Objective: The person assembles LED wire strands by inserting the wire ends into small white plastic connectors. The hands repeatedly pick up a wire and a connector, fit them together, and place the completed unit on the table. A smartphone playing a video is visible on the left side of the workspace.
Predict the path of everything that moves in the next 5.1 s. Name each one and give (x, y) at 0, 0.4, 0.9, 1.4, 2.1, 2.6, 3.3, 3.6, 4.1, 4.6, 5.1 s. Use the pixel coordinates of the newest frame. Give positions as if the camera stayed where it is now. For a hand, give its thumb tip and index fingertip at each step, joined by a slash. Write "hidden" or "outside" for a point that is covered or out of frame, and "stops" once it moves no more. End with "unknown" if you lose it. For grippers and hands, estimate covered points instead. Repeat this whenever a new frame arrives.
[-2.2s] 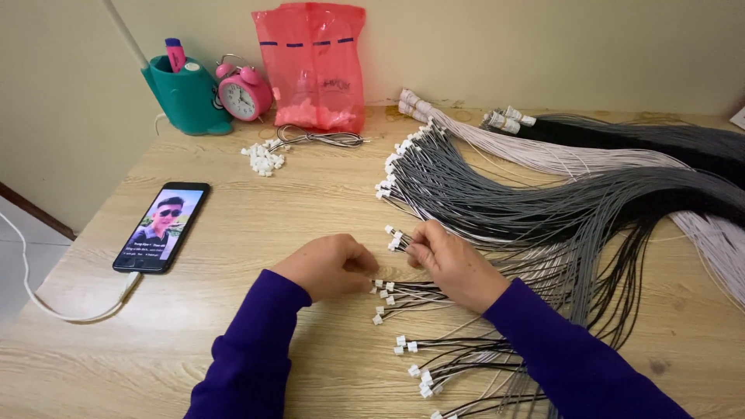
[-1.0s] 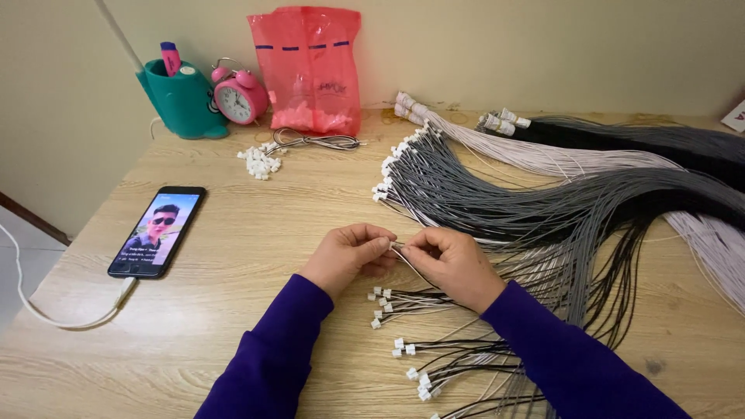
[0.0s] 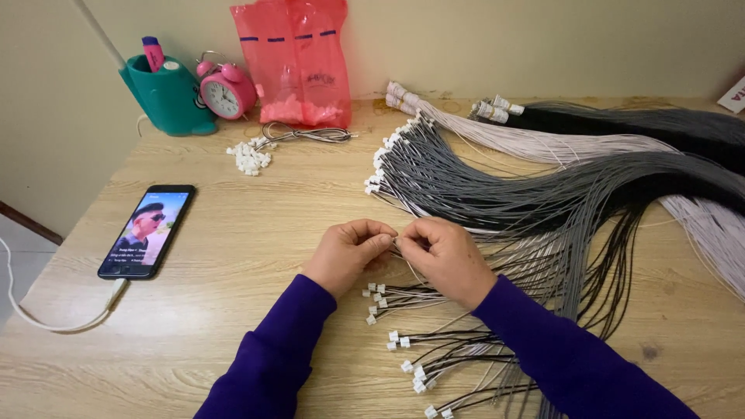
bunch of grey wires with white connectors: (407, 239) (406, 241) (402, 229) (401, 242) (401, 242) (425, 227) (405, 228) (409, 231) (402, 235) (396, 240) (404, 239)
black and white wire pair with connector: hidden hidden hidden (453, 283) (452, 281) (433, 267) (422, 264) (427, 261) (422, 266) hidden hidden
left hand: (389, 239)/(393, 234) (387, 236)/(388, 231) (404, 263)/(406, 253) (407, 267)/(409, 258) (405, 268)/(409, 259) (354, 203)/(395, 212) (366, 205)/(394, 206) (395, 229)/(395, 224) (392, 243)/(392, 237) (376, 274)/(379, 267) (383, 244)/(388, 240)
right hand: (401, 241)/(402, 248) (402, 239)/(401, 228) (420, 248)/(414, 250) (523, 357)/(521, 361) (505, 369)/(514, 368) (430, 227)/(430, 233) (414, 229)/(412, 240) (416, 230)/(413, 244) (406, 243)/(402, 242) (406, 257)/(400, 255) (408, 251)/(405, 245)

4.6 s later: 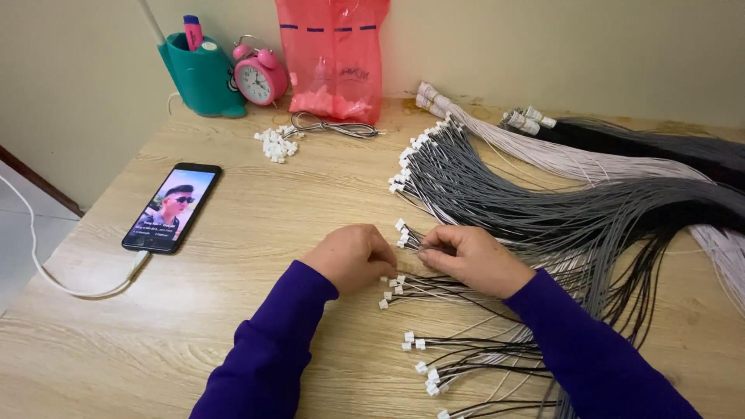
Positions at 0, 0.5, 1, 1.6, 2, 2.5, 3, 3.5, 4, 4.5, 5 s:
bunch of grey wires with white connectors: (416, 239) (423, 238) (430, 239) (427, 234) (414, 235) (415, 234) (420, 233) stops
black and white wire pair with connector: (428, 278) (436, 271) (442, 267) (438, 261) hidden hidden hidden hidden hidden hidden hidden
left hand: (392, 270)/(396, 264) (402, 241)/(407, 238) (407, 240)/(410, 236) (406, 233)/(409, 226) (400, 243)/(402, 233) (408, 276)/(411, 268) (413, 243)/(414, 232) stops
right hand: (425, 256)/(419, 254) (427, 250)/(425, 245) (425, 246)/(428, 244) (430, 226)/(422, 231) (419, 248)/(410, 245) (421, 244)/(415, 245) (423, 236)/(417, 240) (429, 237)/(425, 238) (433, 240)/(433, 240) stops

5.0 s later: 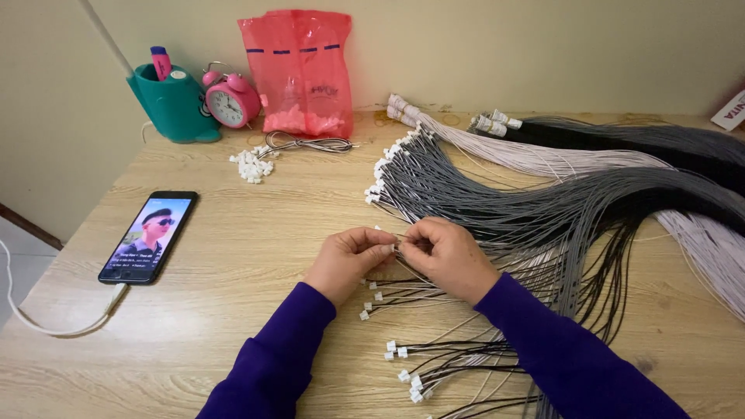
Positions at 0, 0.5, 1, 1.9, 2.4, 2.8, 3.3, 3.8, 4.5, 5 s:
left hand: (391, 250)/(393, 239) (382, 242)/(389, 233) (361, 270)/(364, 261) (373, 252)/(379, 247) stops
right hand: (403, 247)/(407, 247) (390, 248)/(377, 245) (395, 257)/(388, 256) (396, 256)/(394, 258) stops

